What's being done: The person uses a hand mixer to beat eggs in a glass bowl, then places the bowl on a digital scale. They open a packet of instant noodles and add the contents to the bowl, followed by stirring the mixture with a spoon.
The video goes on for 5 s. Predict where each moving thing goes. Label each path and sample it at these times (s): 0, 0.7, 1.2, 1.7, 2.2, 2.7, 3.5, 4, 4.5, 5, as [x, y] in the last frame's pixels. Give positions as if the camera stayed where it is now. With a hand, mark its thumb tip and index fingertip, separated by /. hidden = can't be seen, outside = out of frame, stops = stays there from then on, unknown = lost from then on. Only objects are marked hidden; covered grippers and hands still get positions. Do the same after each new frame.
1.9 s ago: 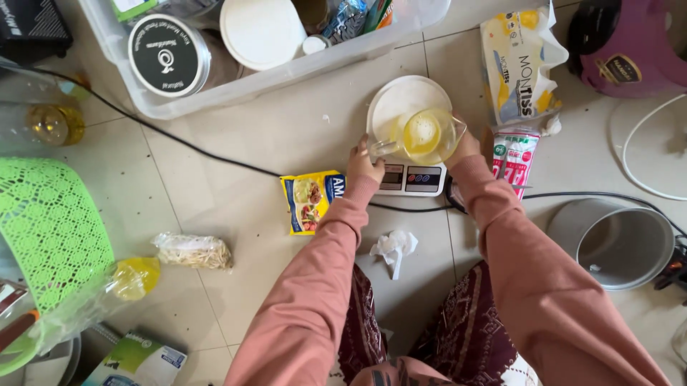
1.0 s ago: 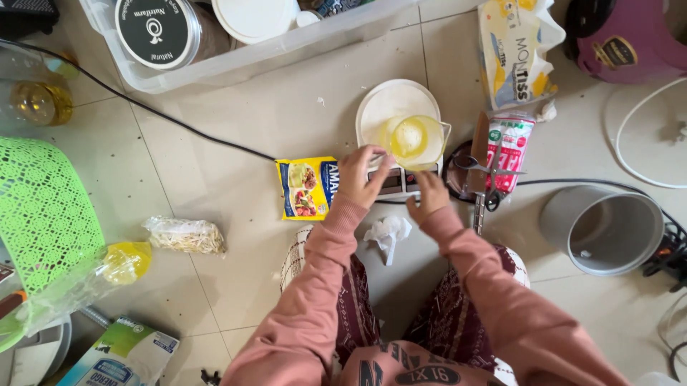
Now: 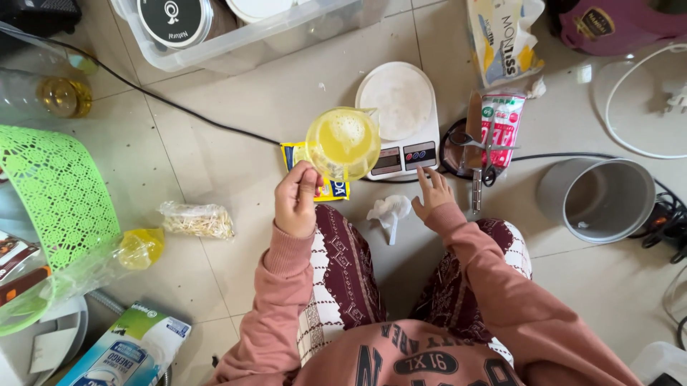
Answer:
clear measuring jug with yellow liquid: [343, 143] [393, 122] [405, 112] [396, 98] stops
yellow Amanda margarine packet: [322, 177] [322, 177] [322, 177] [322, 177] [322, 177] [322, 177] [327, 169] [325, 188] outside outside
left hand: [312, 169]/[318, 183] [358, 145]/[360, 154] [375, 136]/[376, 146] [359, 136]/[358, 129] [388, 198]/[386, 187] [390, 204]/[388, 194] [326, 180]/[303, 176] [325, 190]/[314, 167] [369, 334]/[365, 295] outside/[391, 362]
right hand: [415, 200]/[420, 167] [420, 197]/[424, 168] [421, 195]/[424, 164] [420, 197]/[422, 168] [417, 195]/[422, 164] [416, 193]/[418, 158] [352, 180]/[362, 167] [367, 198]/[364, 184] [417, 326]/[409, 280] [421, 348]/[423, 324]

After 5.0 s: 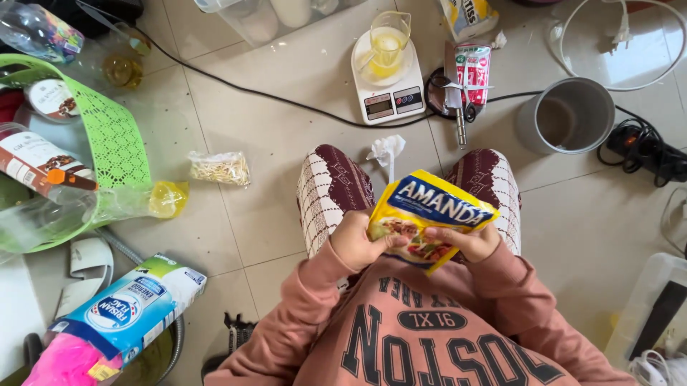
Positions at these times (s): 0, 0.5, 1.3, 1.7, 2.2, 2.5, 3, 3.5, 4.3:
yellow Amanda margarine packet: [429, 218] [441, 260] [438, 267] [437, 272] [430, 267] [424, 244] [444, 126] [393, 72] [358, 51]
left hand: [406, 244]/[405, 229] [416, 253]/[417, 238] [391, 261]/[414, 251] [401, 268]/[419, 256] [394, 262]/[414, 256] [390, 241]/[406, 233] [415, 185]/[424, 172] [383, 99]/[388, 95] [368, 81]/[367, 86]
right hand: [433, 233]/[431, 212] [443, 264]/[436, 234] [435, 269]/[431, 256] [437, 273]/[429, 260] [434, 268]/[431, 262] [421, 251]/[421, 241] [438, 194]/[437, 182] [392, 114]/[388, 119] [367, 90]/[362, 93]

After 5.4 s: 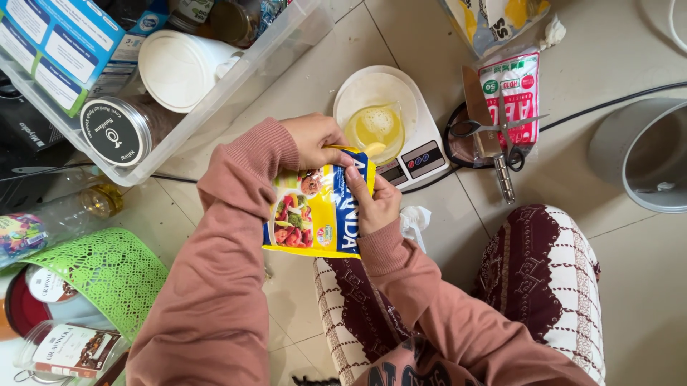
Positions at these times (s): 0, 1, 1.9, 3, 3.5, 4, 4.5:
yellow Amanda margarine packet: [319, 204] [323, 197] [311, 229] [402, 359] outside [418, 380] [453, 328]
left hand: [349, 163]/[350, 157] [353, 154]/[348, 155] [336, 185]/[334, 183] [385, 366]/[383, 367] outside [376, 365]/[385, 377] [390, 328]/[397, 339]
right hand: [351, 172]/[344, 172] [362, 163]/[351, 169] [346, 193]/[335, 196] [445, 348]/[436, 354] [462, 367]/[445, 374] [452, 373]/[446, 375] [468, 321]/[450, 288]

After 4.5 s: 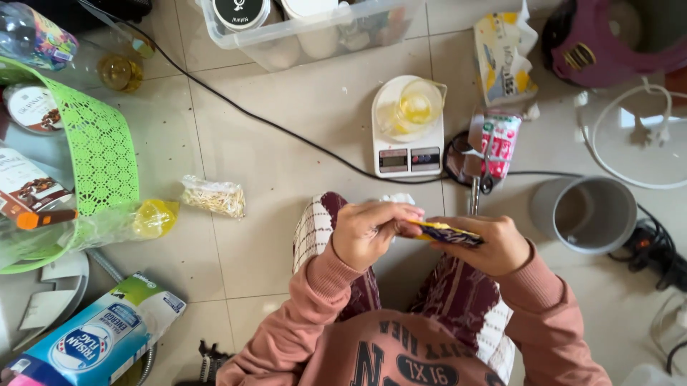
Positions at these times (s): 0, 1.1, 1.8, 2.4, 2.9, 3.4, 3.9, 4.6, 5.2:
yellow Amanda margarine packet: [440, 232] [434, 20] [415, 42] [414, 23] [371, 98] [373, 115] [380, 113] [390, 66] [412, 31]
small blue and silver foil packet: hidden hidden [390, 39] hidden hidden hidden [429, 54] [428, 19] outside
left hand: [402, 215]/[412, 214] [367, 57]/[382, 28] [369, 45]/[377, 13] [391, 58]/[393, 23] [336, 125]/[340, 105] [338, 144]/[342, 122] [345, 143]/[350, 122] [353, 93]/[356, 75] [371, 65]/[378, 47]
right hand: [441, 246]/[436, 218] [476, 2]/outside [445, 20]/[421, 21] [447, 2]/outside [403, 65]/[405, 55] [383, 37]/[392, 26] [404, 63]/[409, 53] [436, 18]/outside outside

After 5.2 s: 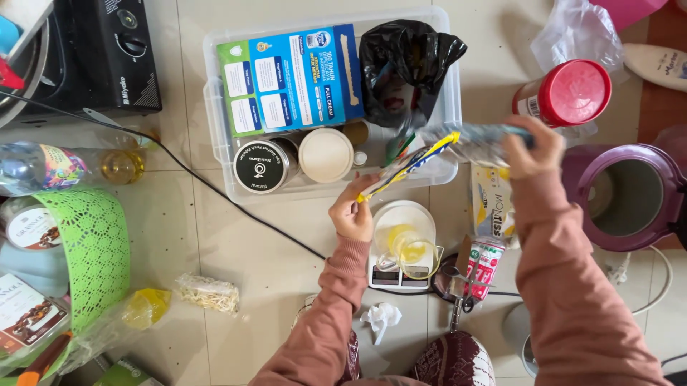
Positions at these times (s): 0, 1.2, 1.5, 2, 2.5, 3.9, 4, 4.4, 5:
yellow Amanda margarine packet: [408, 167] [458, 183] [458, 162] [419, 146] [406, 146] [378, 152] [378, 152] hidden hidden
black plastic bag: [406, 73] [406, 73] [413, 79] [415, 74] [410, 72] [385, 98] [385, 98] hidden hidden
small blue and silver foil packet: [483, 142] [494, 228] [499, 219] [474, 196] [448, 186] [419, 281] [412, 313] [320, 322] [274, 294]
left hand: [361, 192]/[371, 179] [374, 171]/[388, 158] [391, 124]/[403, 111] [367, 75]/[380, 70] [365, 83]/[377, 77] [432, 303]/[410, 247] [422, 327]/[407, 283] [323, 324]/[314, 308] [276, 301]/[264, 287]
right hand: [512, 137]/[507, 127] [499, 188]/[472, 165] [495, 167]/[464, 148] [442, 143]/[420, 137] [421, 139]/[404, 136] [415, 206]/[409, 199] [410, 241]/[403, 235] [356, 328]/[353, 305] [292, 327]/[292, 300]

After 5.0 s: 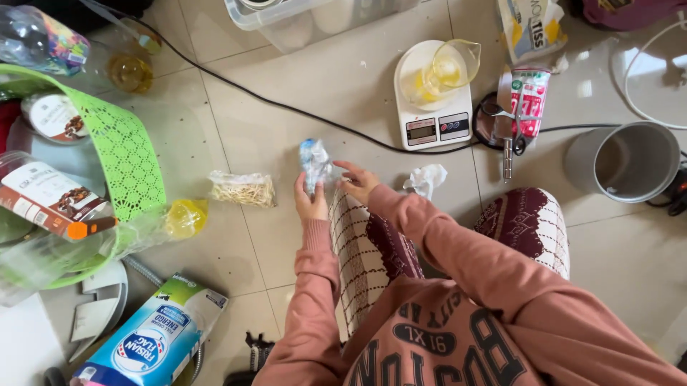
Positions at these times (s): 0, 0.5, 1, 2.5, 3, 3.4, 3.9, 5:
clear measuring jug with yellow liquid: [447, 72] [447, 72] [447, 72] [447, 72] [438, 91] [441, 130] [473, 248] [473, 265]
white plastic fork: [412, 197] [412, 197] [412, 197] [471, 144] [464, 114] [481, 137] [475, 228] [467, 231]
crumpled white tissue: [426, 179] [426, 179] [420, 170] [440, 159] stops
left hand: [319, 183]/[305, 174] [392, 195]/[392, 185] [409, 183]/[404, 170] [406, 128]/[400, 114] [415, 111]/[414, 121] [412, 140]/[407, 154] [435, 243]/[423, 243] [441, 265]/[425, 265]
right hand: [336, 181]/[331, 160] [434, 193]/[427, 182] [432, 201]/[432, 194] [469, 161]/[468, 160] [494, 117]/[490, 115] [530, 138]/[528, 125] [536, 274]/[514, 269] [529, 284]/[508, 290]

